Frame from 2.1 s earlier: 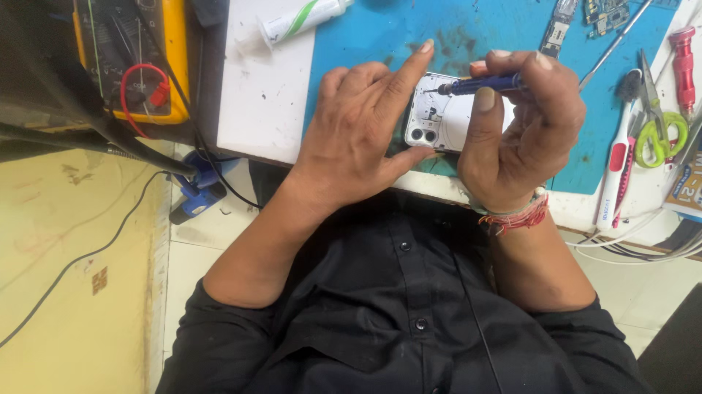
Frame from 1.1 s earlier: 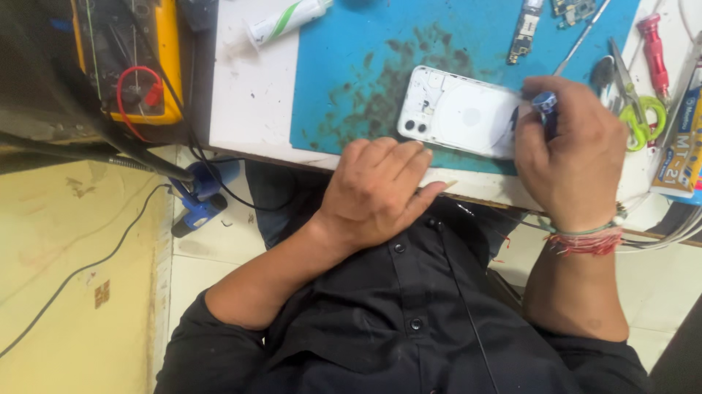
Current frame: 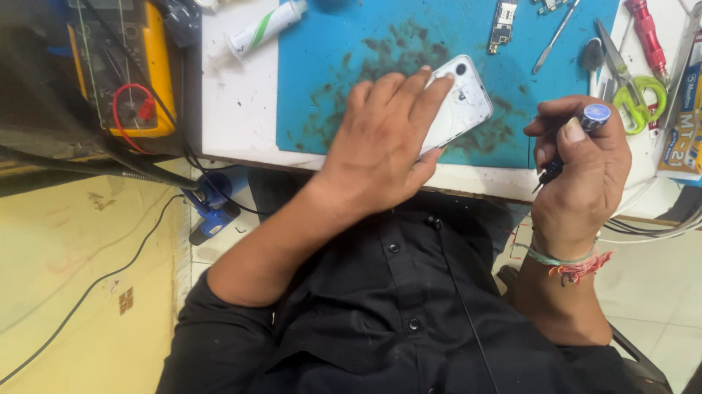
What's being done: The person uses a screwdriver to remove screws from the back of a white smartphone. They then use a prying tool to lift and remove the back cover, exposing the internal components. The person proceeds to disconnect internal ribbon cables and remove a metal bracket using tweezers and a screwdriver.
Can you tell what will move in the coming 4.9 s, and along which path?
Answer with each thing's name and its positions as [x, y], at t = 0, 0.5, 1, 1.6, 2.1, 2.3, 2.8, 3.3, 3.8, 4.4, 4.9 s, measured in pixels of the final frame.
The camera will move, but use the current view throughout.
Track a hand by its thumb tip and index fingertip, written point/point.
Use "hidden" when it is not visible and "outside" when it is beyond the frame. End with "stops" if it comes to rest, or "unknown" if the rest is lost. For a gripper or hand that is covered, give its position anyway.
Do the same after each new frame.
white smartphone: [437, 118] [426, 94] [421, 86] [415, 94] [417, 94] [410, 98] [399, 84] [393, 74] [389, 77] [409, 89] [421, 98]
blue precision screwdriver: [568, 148] [563, 108] [539, 106] [524, 104] [521, 105] [526, 101] [510, 95] [504, 93] [506, 89] [509, 83] [517, 107]
left hand: [434, 156]/[444, 75] [415, 130]/[463, 45] [410, 131]/[398, 30] [410, 134]/[396, 37] [416, 138]/[395, 39] [412, 141]/[396, 37] [406, 135]/[389, 26] [401, 125]/[388, 20] [398, 115]/[389, 23] [418, 142]/[398, 31] [412, 145]/[397, 49]
right hand: [577, 126]/[551, 113] [562, 103]/[633, 74] [551, 111]/[608, 98] [513, 113]/[545, 83] [504, 117]/[519, 99] [522, 113]/[528, 101] [495, 102]/[498, 99] [494, 100]/[496, 107] [533, 121]/[509, 113] [502, 98]/[503, 74] [514, 119]/[550, 100]

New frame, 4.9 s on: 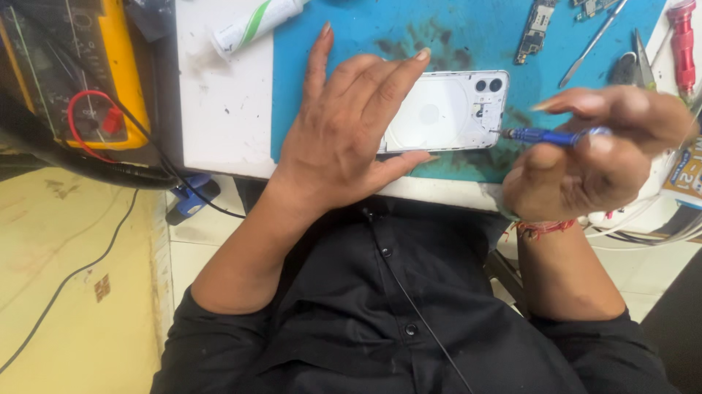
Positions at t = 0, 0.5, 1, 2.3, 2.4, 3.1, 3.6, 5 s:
white smartphone: [437, 112] [433, 109] [431, 110] [432, 114] [433, 113] [434, 110] [429, 112] [414, 124]
blue precision screwdriver: [548, 137] [540, 139] [542, 144] [578, 112] [576, 109] [557, 123] [521, 136] [543, 136]
left hand: [422, 158]/[414, 58] [420, 157]/[411, 58] [419, 157]/[410, 60] [417, 157]/[410, 60] [418, 159]/[409, 58] [419, 157]/[412, 57] [417, 158]/[409, 58] [418, 167]/[399, 50]
right hand: [543, 148]/[588, 133] [535, 147]/[568, 141] [531, 154]/[572, 143] [619, 124]/[684, 104] [617, 117]/[683, 96] [548, 132]/[598, 131] [498, 160]/[536, 152] [535, 150]/[530, 124]

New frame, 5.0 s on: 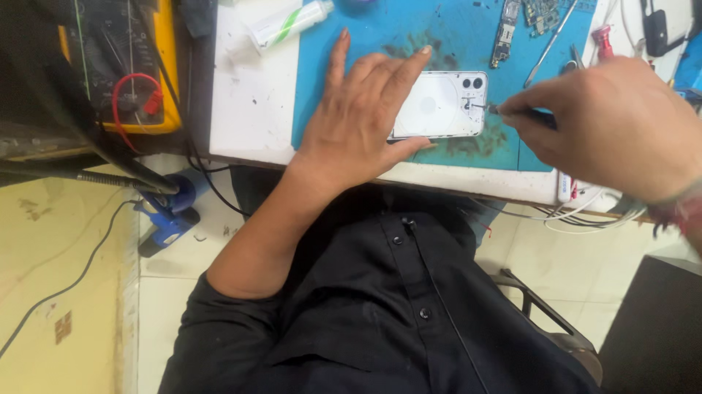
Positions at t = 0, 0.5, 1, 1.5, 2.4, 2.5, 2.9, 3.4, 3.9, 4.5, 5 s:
white smartphone: [429, 105] [418, 99] [434, 92] [432, 83] [424, 98] [425, 97] [370, 114] [371, 118] [365, 118] [351, 107] [356, 125]
blue precision screwdriver: [524, 113] [501, 102] [491, 100] [496, 101] [506, 103] [507, 102] [469, 90] [447, 99] [418, 98] hidden hidden
left hand: [428, 146]/[422, 45] [422, 144]/[417, 41] [429, 135]/[424, 43] [423, 129]/[421, 40] [424, 144]/[418, 46] [423, 143]/[417, 47] [377, 154]/[336, 83] [378, 159]/[333, 92] [375, 154]/[331, 90] [361, 147]/[319, 83] [365, 162]/[318, 95]
right hand: [520, 123]/[513, 106] [511, 112]/[498, 101] [493, 93]/[478, 104] [507, 99]/[497, 111] [490, 99]/[500, 104] [505, 97]/[507, 109] [464, 98]/[464, 89] [446, 101]/[444, 102] [445, 105]/[449, 105] [427, 101]/[431, 111] [376, 117]/[407, 99]

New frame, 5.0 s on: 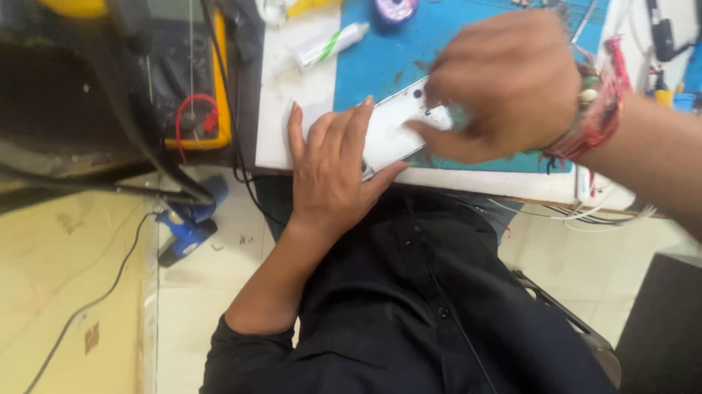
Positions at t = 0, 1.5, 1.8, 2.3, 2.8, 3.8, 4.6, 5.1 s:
white smartphone: [397, 128] [427, 114] stops
blue precision screwdriver: hidden [517, 108] [523, 107] [529, 104] [532, 110] [529, 108] [538, 91] [540, 89]
left hand: [405, 164]/[363, 101] [407, 156]/[399, 95] [405, 154]/[399, 92] [408, 157]/[399, 94] [408, 155]/[402, 95] [405, 155]/[402, 95] [411, 153]/[409, 94] [400, 152]/[411, 94]
right hand: [428, 119]/[455, 102] [528, 122]/[545, 105] [525, 122]/[560, 106] [530, 118]/[567, 102] [531, 121]/[568, 112] [528, 122]/[562, 108] [558, 94]/[563, 79] [594, 86]/[560, 88]

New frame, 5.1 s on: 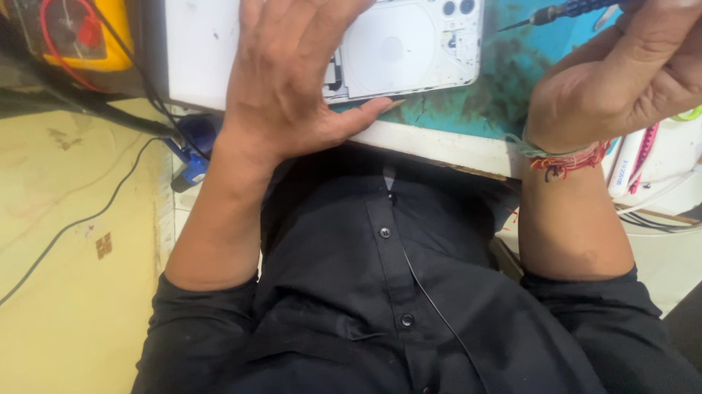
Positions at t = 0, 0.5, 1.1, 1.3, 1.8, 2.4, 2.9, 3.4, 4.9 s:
white smartphone: [397, 47] [411, 42] [419, 43] [398, 40] [400, 46] [403, 43] [404, 41] [400, 36] [391, 41]
blue precision screwdriver: [587, 5] [524, 26] [515, 25] [504, 26] [579, 35] [582, 38] [581, 31] [549, 10] [566, 44]
left hand: [363, 98]/[360, 7] [370, 98]/[363, 7] [405, 92]/[399, 40] [425, 89]/[429, 58] [387, 84]/[360, 42] [409, 99]/outside [414, 97]/outside [413, 97]/outside [395, 104]/outside
right hand: outside/[622, 3] [650, 12]/[615, 43] [618, 5]/[637, 30] outside outside/[624, 10] outside/[580, 17] outside/[591, 5] outside [567, 53]/[636, 21]

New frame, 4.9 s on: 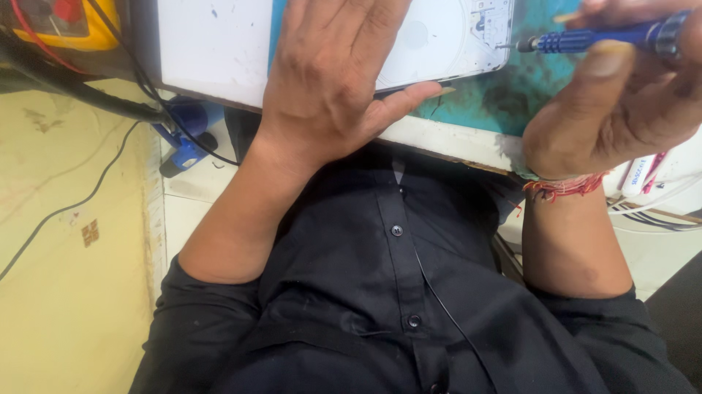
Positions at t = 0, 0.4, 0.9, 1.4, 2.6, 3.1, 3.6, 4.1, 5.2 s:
white smartphone: [420, 33] [418, 33] [418, 33] [414, 37] [410, 57] [410, 57] [410, 57] [410, 57] [407, 28]
blue precision screwdriver: [598, 41] [594, 34] [655, 51] [652, 43] [531, 134] [505, 144] [503, 135] [505, 127] [654, 64]
left hand: [411, 99]/outside [410, 99]/outside [410, 98]/outside [426, 103]/outside [469, 186]/[472, 174] [498, 204]/[497, 192] [506, 197]/[506, 187] [483, 168]/[478, 158] [447, 81]/outside
right hand: [596, 50]/[677, 17] [608, 51]/[634, 22] outside/[640, 54] [699, 39]/outside [586, 105]/[588, 75] [539, 111]/[510, 85] [534, 111]/[499, 81] [539, 107]/[532, 74] [603, 44]/[606, 61]

